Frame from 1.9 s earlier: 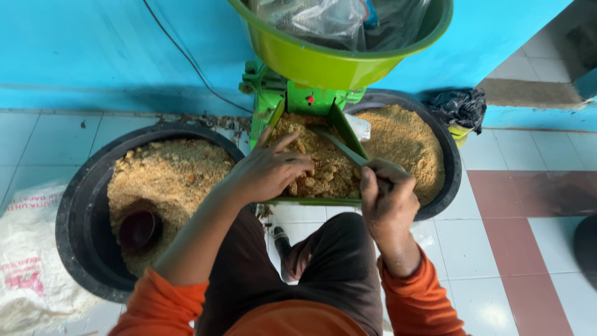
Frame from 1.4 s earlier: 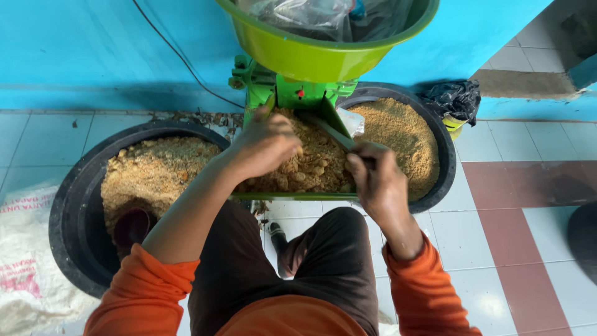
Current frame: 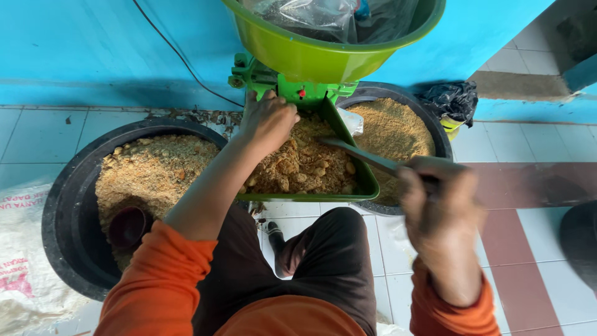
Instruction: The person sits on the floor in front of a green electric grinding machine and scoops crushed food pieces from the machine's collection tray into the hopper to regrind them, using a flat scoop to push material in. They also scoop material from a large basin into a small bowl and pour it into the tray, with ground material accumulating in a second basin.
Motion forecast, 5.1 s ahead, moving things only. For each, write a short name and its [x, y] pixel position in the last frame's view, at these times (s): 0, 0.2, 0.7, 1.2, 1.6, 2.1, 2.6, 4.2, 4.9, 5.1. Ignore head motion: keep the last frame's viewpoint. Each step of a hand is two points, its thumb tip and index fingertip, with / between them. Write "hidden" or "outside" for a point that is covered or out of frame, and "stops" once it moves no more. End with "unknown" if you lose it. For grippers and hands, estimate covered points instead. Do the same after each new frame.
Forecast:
flat wooden spatula: [366, 157] [353, 153] [340, 150] [327, 140] [332, 139] [358, 142] [412, 177] [354, 156] [327, 146] [322, 143]
left hand: [293, 121]/[282, 125] [285, 126]/[284, 131] [283, 141]/[283, 135] [278, 146]/[274, 145] [277, 144]/[277, 139] [289, 152]/[287, 149] [318, 129]/[311, 135] [140, 334]/outside [163, 216]/[152, 200] [240, 188]/[238, 173]
right hand: [403, 174]/[425, 173] [376, 167]/[394, 166] [357, 170]/[375, 170] [349, 167]/[363, 162] [360, 156]/[374, 154] [383, 151]/[398, 151] [513, 221]/[526, 227] [373, 172]/[388, 170] [343, 176]/[354, 172] [338, 171]/[348, 164]

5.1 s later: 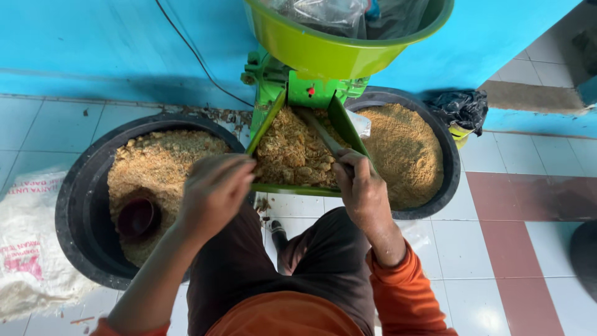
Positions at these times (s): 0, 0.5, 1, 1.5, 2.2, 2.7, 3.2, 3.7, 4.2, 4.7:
flat wooden spatula: [328, 140] [356, 140] [332, 141] [340, 141] [331, 143] [340, 138] [345, 147] [324, 138] [331, 140] [332, 141]
left hand: [246, 181]/[245, 166] [287, 157]/[286, 150] [283, 158]/[282, 150] [287, 162]/[283, 149] stops
right hand: [343, 169]/[353, 162] [384, 162]/[394, 158] [349, 172]/[358, 167] [375, 162]/[389, 159] [345, 168]/[358, 166] [351, 164]/[361, 161] [357, 169]/[368, 168] [338, 167]/[348, 164] [347, 169]/[356, 166] [348, 170]/[356, 167]

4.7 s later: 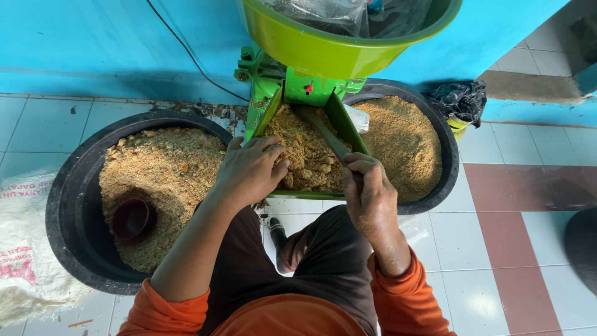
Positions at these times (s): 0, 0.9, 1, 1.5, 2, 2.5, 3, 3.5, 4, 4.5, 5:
flat wooden spatula: [332, 141] [346, 153] [352, 158] [372, 174] [376, 176] [374, 169] [375, 167] [364, 157] [336, 140] [341, 151] [319, 144]
left hand: [285, 162]/[280, 150] [262, 111]/[261, 115] [256, 106]/[259, 114] [264, 117]/[257, 115] [291, 109]/[297, 109] [275, 107]/[267, 111] [270, 106]/[271, 106] [281, 114]/[275, 114] [281, 233]/[275, 233] [290, 222]/[288, 220] [290, 148]/[286, 141]
right hand: [349, 170]/[357, 167] [404, 183]/[407, 181] [415, 192]/[420, 189] [431, 215]/[440, 212] [428, 216]/[436, 214] [413, 208]/[427, 206] [417, 203]/[430, 201] [394, 187]/[408, 185] [349, 165]/[358, 164] [354, 182]/[368, 181] [331, 178]/[344, 172]

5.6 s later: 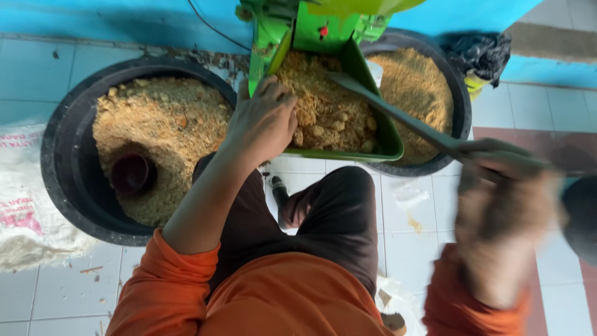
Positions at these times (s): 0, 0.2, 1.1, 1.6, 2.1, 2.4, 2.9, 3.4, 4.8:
flat wooden spatula: [399, 116] [400, 128] [370, 110] [330, 111] [432, 119] [405, 90] [368, 100] [338, 94] [330, 97]
left hand: [291, 115]/[288, 102] [292, 117]/[290, 96] [287, 118]/[290, 99] [287, 115]/[287, 98] [298, 122]/[295, 110] [302, 127]/[297, 112] [293, 120]/[293, 109] [277, 112]/[286, 94] [287, 108]/[281, 96]
right hand: [465, 174]/[475, 176] [452, 159]/[460, 157] [405, 143]/[415, 142] [345, 143]/[352, 139] [511, 165]/[522, 158] [454, 136]/[463, 129] [403, 131]/[411, 126] [361, 132]/[369, 128] [347, 135]/[356, 131]

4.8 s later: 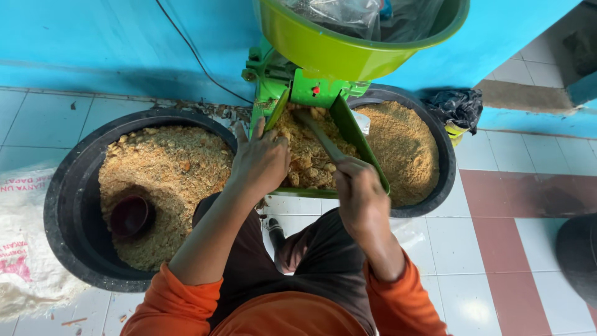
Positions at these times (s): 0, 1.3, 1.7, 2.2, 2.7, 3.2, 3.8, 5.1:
flat wooden spatula: [325, 141] [327, 154] [332, 147] [356, 164] [331, 142] [325, 139] [340, 142] [317, 142]
left hand: [285, 151]/[280, 141] [282, 154]/[280, 143] [279, 153]/[279, 145] [287, 155]/[280, 145] [288, 154]/[281, 145] [290, 155]/[279, 152] stops
right hand: [341, 174]/[348, 170] [343, 189]/[352, 187] [342, 180]/[352, 178] [397, 190]/[409, 189] [336, 175]/[340, 166] [333, 174]/[335, 165] [358, 172]/[365, 166] [325, 175]/[332, 172]

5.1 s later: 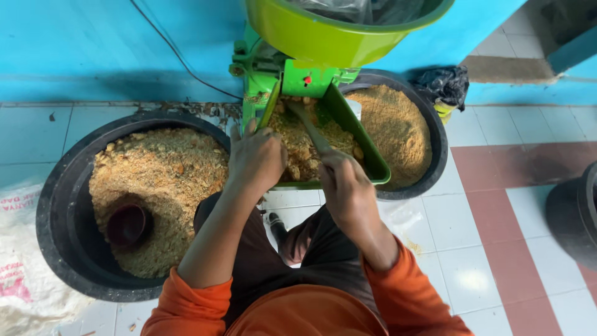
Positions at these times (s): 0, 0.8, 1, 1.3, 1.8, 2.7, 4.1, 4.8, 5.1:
flat wooden spatula: [314, 133] [326, 129] [354, 137] [351, 130] [320, 133] [436, 176] [343, 123] [380, 153] [345, 140]
left hand: [280, 148]/[272, 149] [276, 149]/[270, 146] [277, 150]/[271, 142] [280, 147]/[273, 142] [277, 147]/[272, 144] [301, 135]/[293, 136] [258, 126]/[265, 135] [277, 105]/[290, 93] [260, 133]/[269, 130]
right hand: [326, 166]/[332, 163] [338, 160]/[344, 154] [391, 165]/[400, 160] [377, 156]/[385, 150] [336, 163]/[342, 159] [502, 206]/[516, 204] [362, 151]/[373, 143] [417, 188]/[435, 186] [365, 165]/[377, 160]

